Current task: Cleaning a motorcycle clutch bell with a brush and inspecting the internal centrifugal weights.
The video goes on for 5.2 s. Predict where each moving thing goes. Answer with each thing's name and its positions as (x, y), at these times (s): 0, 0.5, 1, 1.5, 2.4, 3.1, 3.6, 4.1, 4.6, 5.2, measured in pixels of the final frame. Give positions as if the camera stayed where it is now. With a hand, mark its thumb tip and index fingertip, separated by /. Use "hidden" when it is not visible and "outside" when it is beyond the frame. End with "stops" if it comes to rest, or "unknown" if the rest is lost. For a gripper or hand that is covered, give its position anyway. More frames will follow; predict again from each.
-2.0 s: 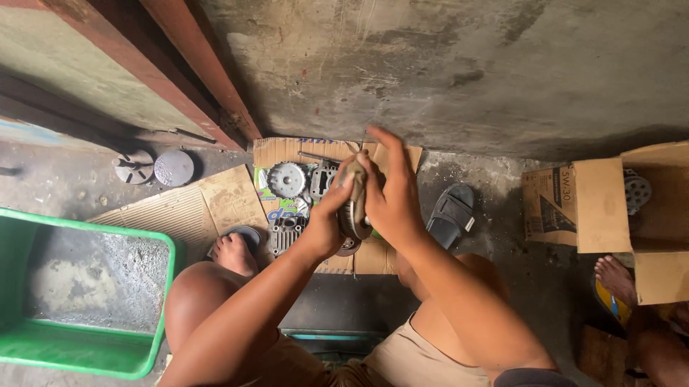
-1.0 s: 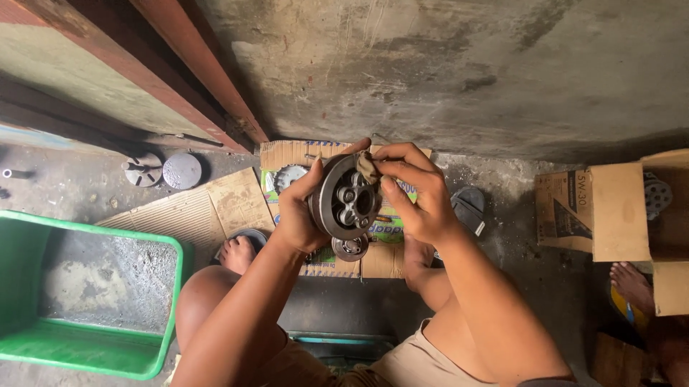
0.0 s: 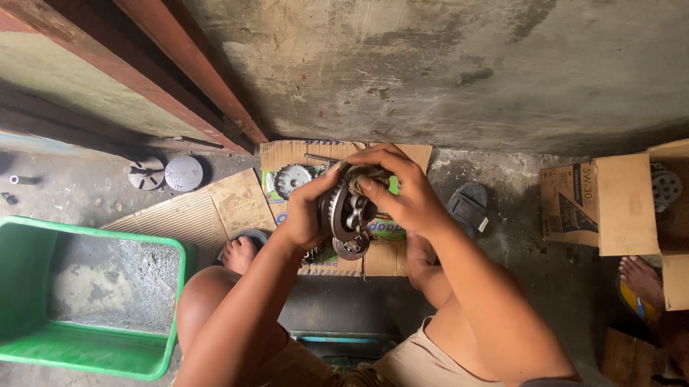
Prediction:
round metal clutch assembly: (346, 206) (348, 216) (346, 208) (335, 193) (316, 171) (309, 171) (316, 174) (334, 181) (340, 184) (352, 195)
small dirty beige rag: (366, 177) (369, 187) (355, 177) (360, 157) (358, 183) (342, 192) (331, 193) (348, 189) (352, 191) (365, 155)
left hand: (334, 170)/(365, 155) (347, 173)/(367, 154) (327, 179)/(358, 166) (308, 170)/(352, 139) (276, 153)/(316, 126) (272, 152)/(300, 134) (286, 151)/(309, 146) (327, 169)/(330, 134) (344, 163)/(339, 123) (356, 179)/(360, 137)
right hand: (360, 177)/(350, 161) (355, 187)/(354, 174) (356, 166)/(354, 164) (371, 157)/(364, 142) (365, 178)/(362, 175) (350, 195)/(350, 195) (332, 204)/(331, 191) (347, 186)/(343, 183) (358, 184)/(356, 184) (375, 152)/(371, 154)

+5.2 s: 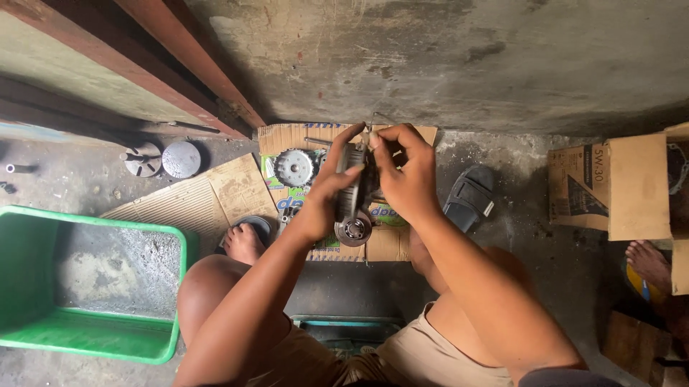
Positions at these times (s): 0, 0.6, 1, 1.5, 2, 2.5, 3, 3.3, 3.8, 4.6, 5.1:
round metal clutch assembly: (353, 183) (301, 155) (350, 186) (326, 166) (306, 159) (322, 164) (340, 168) (344, 185) (349, 198) (346, 191) (346, 189)
small dirty beige rag: (367, 140) (331, 172) (355, 141) (362, 143) (347, 179) (333, 190) (335, 188) (358, 150) (356, 164) (371, 153) (373, 152)
left hand: (357, 167)/(361, 121) (269, 141)/(290, 117) (341, 155)/(356, 131) (288, 147)/(327, 116) (264, 147)/(298, 120) (290, 148)/(314, 120) (327, 161)/(344, 124) (327, 170)/(355, 126) (335, 160)/(358, 151) (338, 159)/(364, 132) (337, 161)/(364, 130)
right hand: (378, 136)/(373, 139) (335, 176)/(331, 172) (360, 145)/(356, 139) (369, 141)/(362, 138) (350, 171)/(347, 174) (336, 192)/(333, 190) (339, 192)/(334, 181) (364, 145)/(361, 138) (357, 170)/(352, 167) (370, 157)/(365, 163) (372, 150)/(369, 155)

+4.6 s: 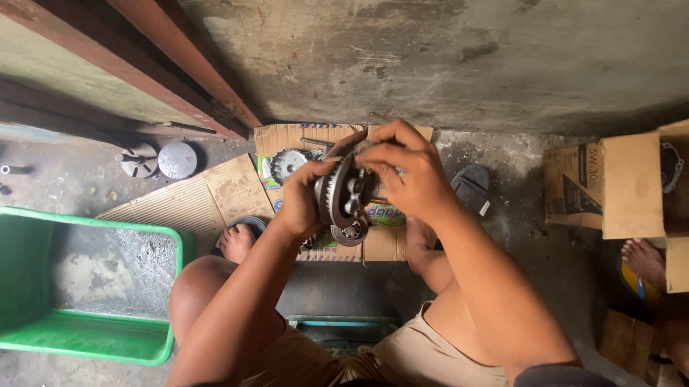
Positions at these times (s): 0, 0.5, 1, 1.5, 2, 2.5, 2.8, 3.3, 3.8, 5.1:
small dirty beige rag: (364, 154) (366, 152) (356, 152) (346, 163) (353, 154) (354, 154) (355, 154) (360, 157) stops
right hand: (363, 157)/(358, 163) (366, 150)/(362, 155) (354, 160)/(353, 162) (347, 167)/(343, 169) (356, 156)/(351, 158) (355, 157)/(351, 159) (354, 157)/(352, 159) (355, 156)/(351, 156) (357, 155)/(352, 143) (358, 155)/(351, 145)

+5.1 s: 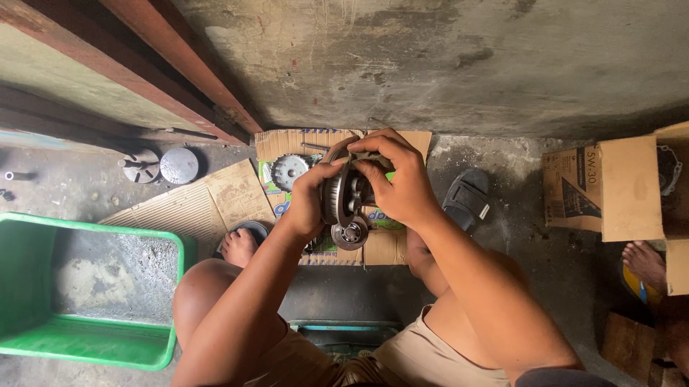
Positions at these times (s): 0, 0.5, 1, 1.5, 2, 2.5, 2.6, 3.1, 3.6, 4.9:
left hand: (342, 161)/(362, 139) (339, 161)/(358, 135) (340, 161)/(358, 136) (344, 167)/(360, 135) (342, 167)/(359, 139) (337, 155)/(355, 135) (334, 160)/(354, 136) (337, 174)/(363, 127) (326, 171)/(360, 133) (341, 168)/(360, 125)
right hand: (357, 158)/(350, 149) (358, 156)/(351, 148) (356, 161)/(350, 153) (365, 153)/(357, 146) (355, 160)/(350, 155) (346, 175)/(344, 171) (345, 169)/(345, 166) (364, 150)/(360, 145) (359, 157)/(359, 149) (356, 156)/(361, 151)

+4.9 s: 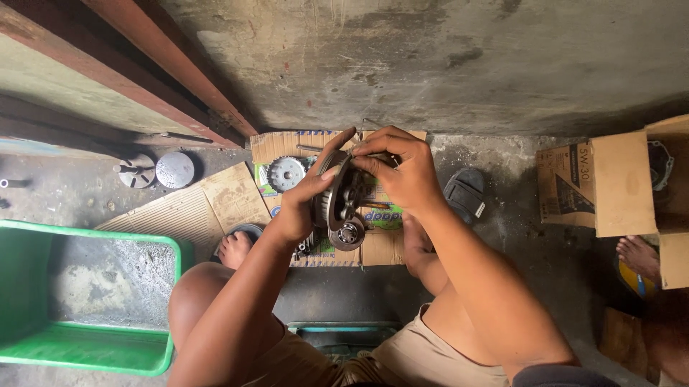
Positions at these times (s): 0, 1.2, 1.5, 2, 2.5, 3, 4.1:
small dirty beige rag: (366, 157) (365, 165) (369, 171) (338, 178) (359, 159) (340, 166) (365, 175)
left hand: (334, 168)/(353, 126) (330, 166)/(353, 134) (326, 166)/(353, 141) (318, 160)/(348, 130) (322, 163)/(352, 132) (318, 153)/(340, 129) (328, 163)/(333, 117)
right hand: (350, 156)/(354, 152) (347, 170)/(355, 161) (342, 178)/(352, 165) (335, 178)/(335, 170) (357, 148)/(354, 149) (338, 172)/(335, 168) (348, 165)/(345, 163)

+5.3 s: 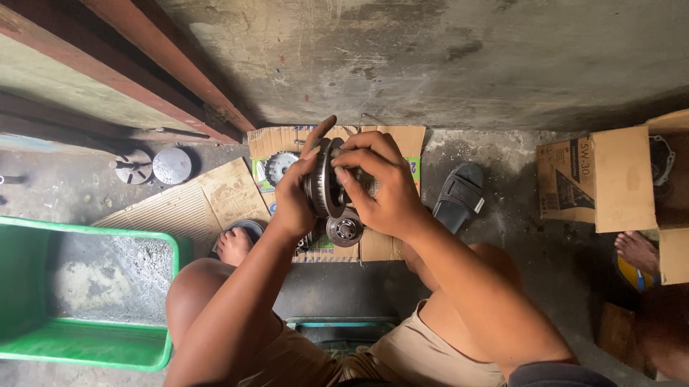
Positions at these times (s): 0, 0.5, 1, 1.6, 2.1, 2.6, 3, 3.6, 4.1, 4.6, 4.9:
round metal clutch assembly: (326, 178) (324, 162) (339, 198) (340, 210) (351, 161) (320, 154) (317, 155) (329, 172) (319, 166) (329, 178) (334, 179)
small dirty beige rag: (342, 159) (313, 187) (358, 160) (340, 162) (391, 143) (338, 164) (342, 164) (336, 181) (327, 173) (335, 167) (336, 168)
left hand: (312, 162)/(330, 123) (307, 147)/(317, 110) (331, 166)/(356, 127) (323, 159)/(353, 149) (314, 149)/(349, 127) (290, 135)/(302, 118) (291, 139)/(296, 117) (302, 145)/(317, 138) (297, 149)/(305, 135) (299, 171)/(322, 136) (326, 182)/(336, 144)
right hand: (340, 168)/(334, 164) (327, 193)/(318, 191) (368, 149)/(355, 139) (344, 158)/(347, 166) (397, 157)/(397, 151) (352, 174)/(348, 168) (345, 163)/(349, 148) (328, 194)/(344, 172) (331, 181)/(338, 159) (329, 176)/(335, 168) (340, 168)/(325, 153)

